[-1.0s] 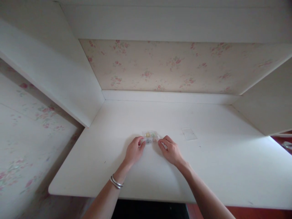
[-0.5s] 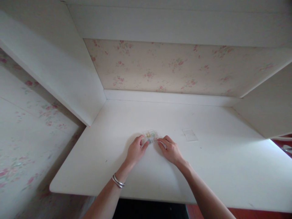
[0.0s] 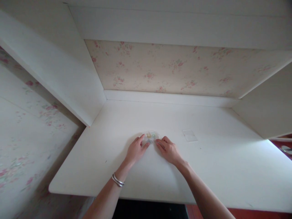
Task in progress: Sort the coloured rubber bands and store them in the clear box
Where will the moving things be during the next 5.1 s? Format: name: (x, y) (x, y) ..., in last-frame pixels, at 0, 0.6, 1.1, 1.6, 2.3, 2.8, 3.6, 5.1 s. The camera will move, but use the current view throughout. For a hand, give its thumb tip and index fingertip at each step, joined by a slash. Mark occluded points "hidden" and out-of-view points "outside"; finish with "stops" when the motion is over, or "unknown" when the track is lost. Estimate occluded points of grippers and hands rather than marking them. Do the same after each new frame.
clear plastic lid: (190, 136) (189, 134) (172, 139) (162, 142) (158, 142) stops
left hand: (148, 143)/(145, 135) (148, 143)/(147, 137) (148, 145)/(148, 139) (149, 148)/(147, 137) (150, 149)/(147, 137) (151, 148)/(149, 137) (150, 138)/(149, 135) (152, 150)/(151, 135)
right hand: (159, 144)/(155, 141) (186, 136)/(193, 129) (178, 138)/(173, 127) (164, 146)/(167, 140) (158, 148)/(157, 135) (158, 149)/(157, 135) (158, 149)/(157, 136) (157, 150)/(155, 138)

